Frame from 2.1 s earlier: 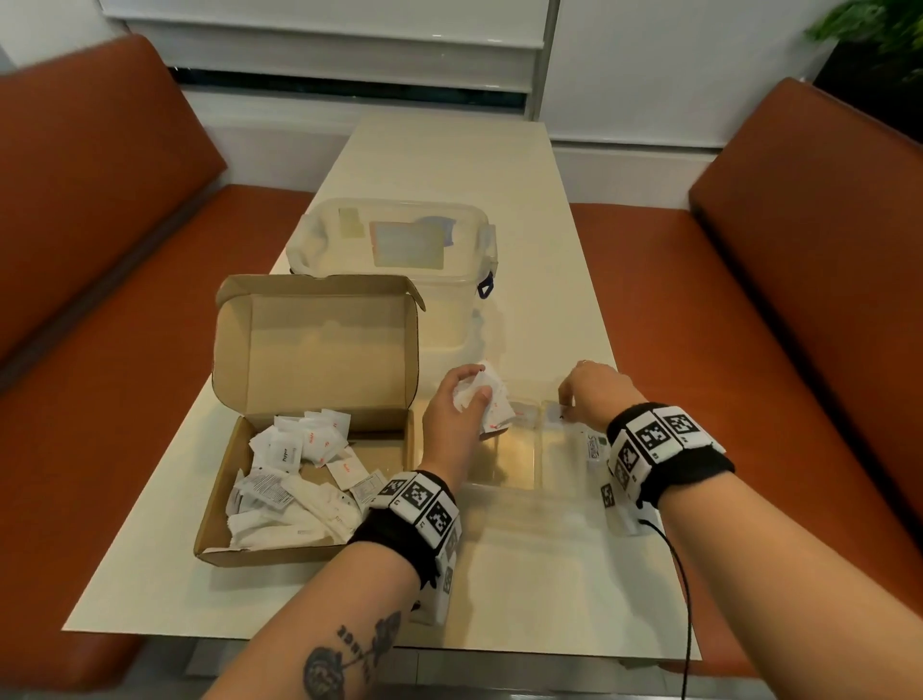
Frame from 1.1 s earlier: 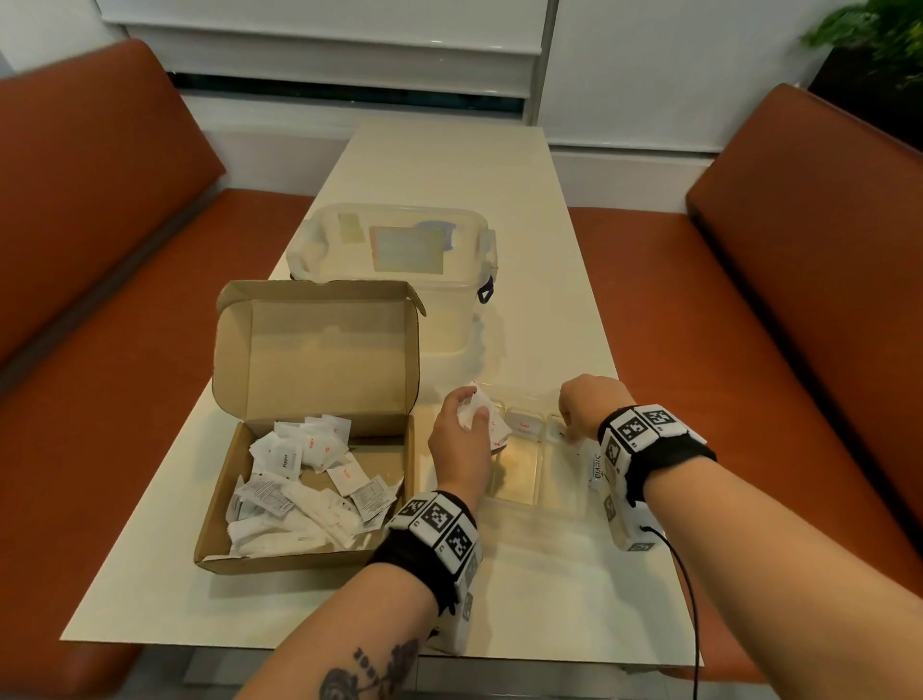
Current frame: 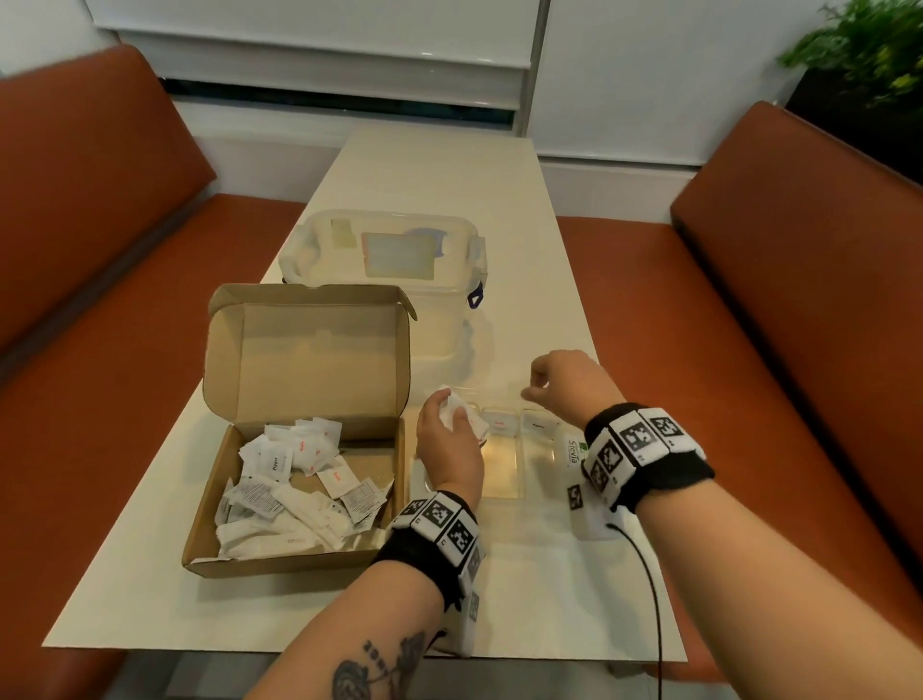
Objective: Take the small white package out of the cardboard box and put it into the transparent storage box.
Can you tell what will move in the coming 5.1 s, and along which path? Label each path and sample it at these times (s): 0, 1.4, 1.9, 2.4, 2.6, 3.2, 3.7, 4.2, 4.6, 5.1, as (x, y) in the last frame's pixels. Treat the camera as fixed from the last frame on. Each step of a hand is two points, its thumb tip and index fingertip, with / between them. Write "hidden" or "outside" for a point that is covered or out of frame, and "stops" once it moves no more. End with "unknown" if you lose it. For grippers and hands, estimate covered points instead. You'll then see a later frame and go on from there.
small white packet with dark print: hidden hidden hidden hidden (495, 414) (535, 421) stops
left hand: (454, 408)/(449, 389) (465, 396)/(446, 367) (479, 402)/(474, 372) (492, 440)/(483, 384) (491, 437)/(483, 389) (486, 433)/(476, 386) (489, 433)/(480, 387) (491, 433)/(484, 387) (495, 433)/(481, 387) (488, 422)/(466, 379)
right hand: (524, 387)/(535, 391) (483, 398)/(489, 379) (474, 392)/(480, 382) (485, 413)/(488, 405) (500, 408)/(505, 410) (559, 421)/(541, 422) (557, 423)/(553, 415) (552, 416)/(554, 412) (492, 415)/(487, 400) (520, 402)/(516, 396)

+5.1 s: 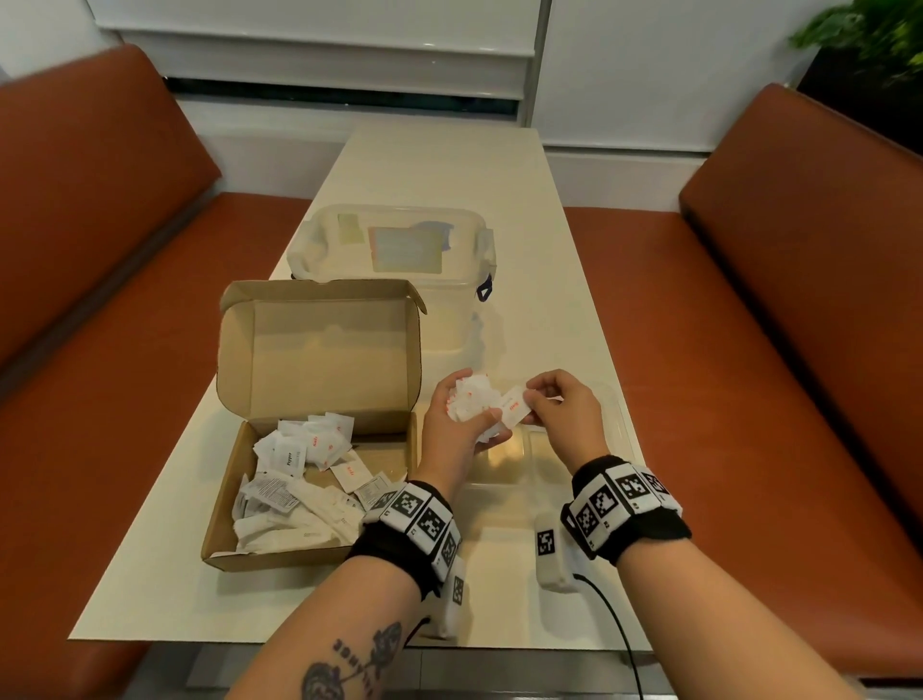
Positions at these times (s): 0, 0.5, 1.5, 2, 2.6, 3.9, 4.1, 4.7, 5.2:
bunch of small white packets: (475, 403) (464, 397) (452, 391) (454, 392) (469, 398) (455, 393) (455, 394) (460, 394) (462, 397)
left hand: (500, 415)/(477, 372) (488, 407)/(467, 365) (470, 398)/(447, 362) (474, 399)/(455, 365) (483, 397)/(471, 368) (473, 396)/(454, 363) (472, 396)/(455, 364) (478, 392)/(461, 360) (468, 395)/(466, 365)
right hand: (532, 394)/(527, 388) (525, 387)/(522, 381) (526, 403)/(521, 406) (528, 400)/(524, 395) (491, 388)/(496, 394) (513, 404)/(511, 402) (514, 405)/(513, 406) (497, 391)/(496, 393) (478, 403)/(487, 394)

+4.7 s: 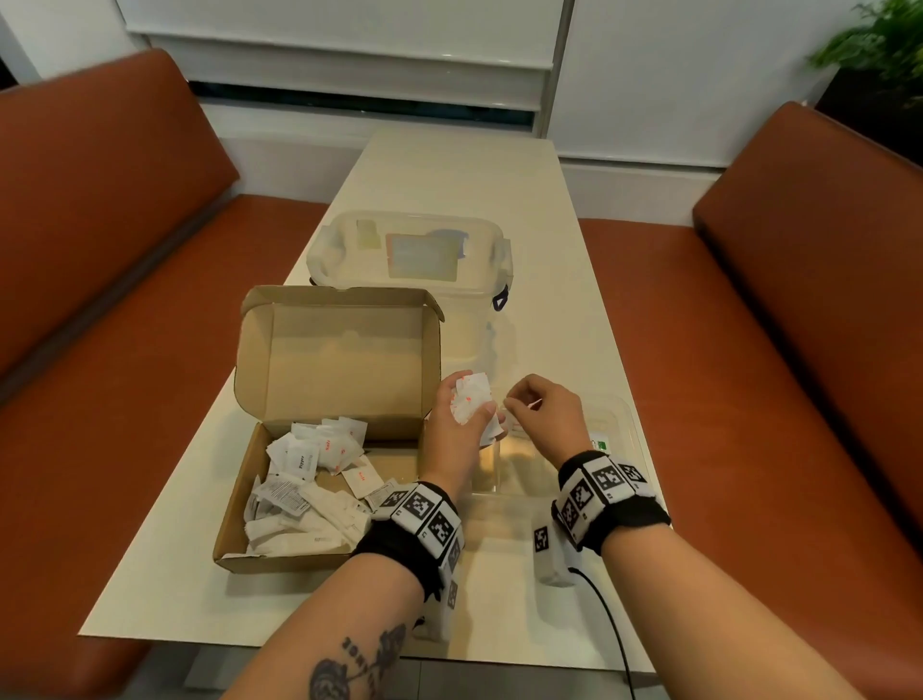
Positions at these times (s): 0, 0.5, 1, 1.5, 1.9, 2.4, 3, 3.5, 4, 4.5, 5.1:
small white packet with red print: hidden hidden hidden hidden hidden hidden hidden (501, 397) (516, 419) (514, 412) (505, 422)
left hand: (492, 402)/(476, 369) (482, 404)/(481, 374) (479, 407)/(475, 373) (478, 408)/(475, 375) (479, 407)/(479, 376) (490, 403)/(478, 370) (495, 415)/(485, 380) (505, 426)/(489, 382) (502, 413)/(490, 380) (497, 412)/(475, 377) (494, 408)/(475, 377)
right hand: (511, 401)/(510, 403) (492, 413)/(501, 404) (537, 402)/(532, 405) (531, 415)/(520, 415) (527, 414)/(520, 416) (495, 395)/(497, 389) (513, 400)/(516, 400) (519, 391)/(518, 391) (520, 395)/(507, 400) (528, 403)/(522, 402) (525, 413)/(514, 415)

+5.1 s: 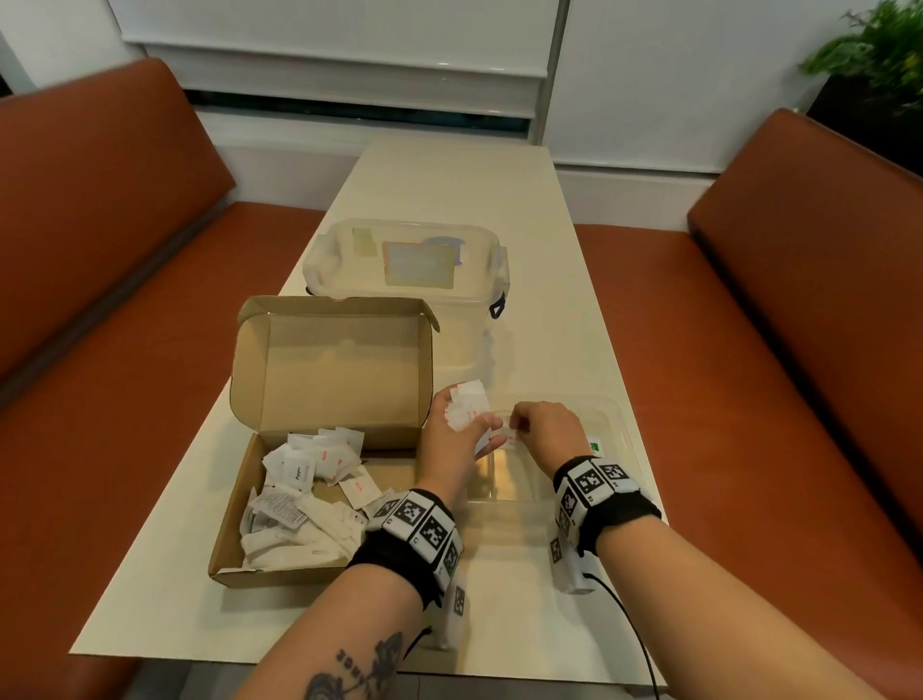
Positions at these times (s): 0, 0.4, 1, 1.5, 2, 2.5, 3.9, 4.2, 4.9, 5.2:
bunch of small white packets: (469, 408) (471, 410) (480, 410) (495, 412) (471, 407) (455, 410) (478, 406) (480, 407) (476, 411) (468, 414)
small white packet with red print: hidden hidden hidden hidden (500, 423) (509, 425) (520, 440) hidden hidden hidden
left hand: (493, 417)/(473, 386) (495, 423)/(475, 388) (505, 425)/(484, 390) (528, 420)/(508, 392) (486, 412)/(476, 389) (465, 412)/(450, 386) (488, 406)/(481, 382) (487, 408)/(481, 386) (490, 401)/(479, 390) (478, 411)/(471, 393)
right hand: (523, 422)/(512, 424) (524, 426)/(515, 427) (512, 399)/(512, 405) (511, 408)/(516, 414) (496, 399)/(503, 405) (528, 416)/(512, 408) (494, 379)/(490, 382) (498, 383)/(499, 376) (492, 398)/(491, 388) (511, 377)/(503, 375)

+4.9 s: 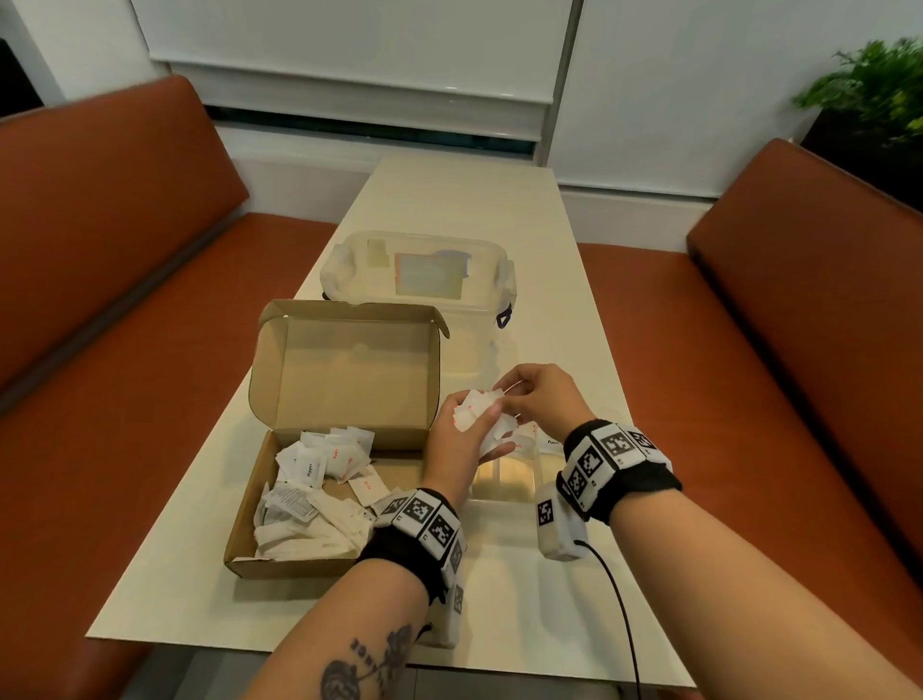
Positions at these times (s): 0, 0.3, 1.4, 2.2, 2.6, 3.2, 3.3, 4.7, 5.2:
small white packet with red print: hidden (507, 401) (513, 447) (519, 446) (519, 446) hidden hidden hidden hidden
small white packet with red print: hidden hidden hidden hidden (491, 407) (516, 441) (516, 442) hidden hidden
left hand: (497, 404)/(486, 394) (485, 415)/(478, 397) (477, 414)/(469, 392) (483, 415)/(471, 396) (466, 403)/(470, 396) (468, 406)/(472, 397) (466, 405)/(470, 396) (475, 399)/(477, 400) (485, 415)/(477, 393)
right hand: (499, 402)/(497, 393) (517, 383)/(509, 381) (521, 425)/(517, 431) (498, 402)/(498, 411) (505, 409)/(506, 407) (532, 431)/(528, 428) (531, 430)/(527, 427) (482, 446)/(494, 423) (483, 438)/(491, 413)

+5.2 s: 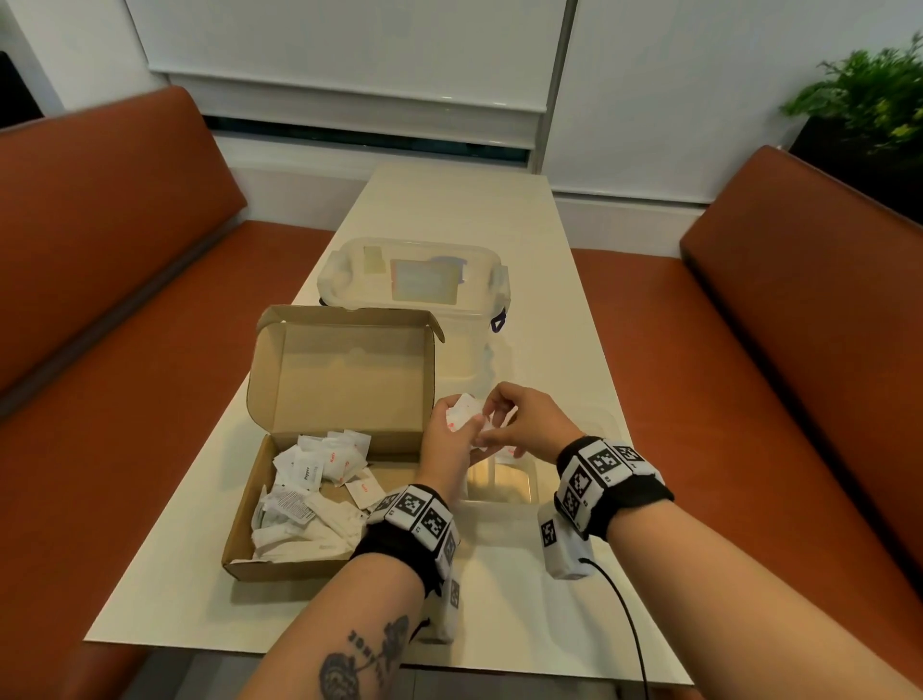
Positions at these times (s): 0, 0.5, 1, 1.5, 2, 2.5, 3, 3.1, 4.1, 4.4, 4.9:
small white packet with red print: hidden (488, 420) (510, 442) (506, 438) (507, 442) (508, 446) (508, 446) (508, 446) (508, 446) hidden hidden
small white packet with red print: hidden hidden hidden hidden hidden hidden hidden hidden (496, 417) (509, 445) (511, 453)
left hand: (480, 417)/(472, 396) (473, 424)/(473, 398) (460, 420)/(458, 392) (460, 421)/(458, 395) (460, 422)/(459, 395) (460, 423)/(461, 395) (459, 423)/(460, 392) (458, 422)/(461, 392) (467, 426)/(460, 398) (460, 429)/(455, 399) (460, 430)/(456, 399)
right hand: (477, 440)/(486, 416) (492, 430)/(499, 419) (525, 438)/(524, 438) (529, 436)/(524, 437) (531, 433)/(524, 440) (529, 432)/(523, 436) (531, 434)/(525, 444) (529, 433)/(519, 439) (506, 409)/(504, 418) (518, 439)/(517, 440) (515, 453)/(517, 451)

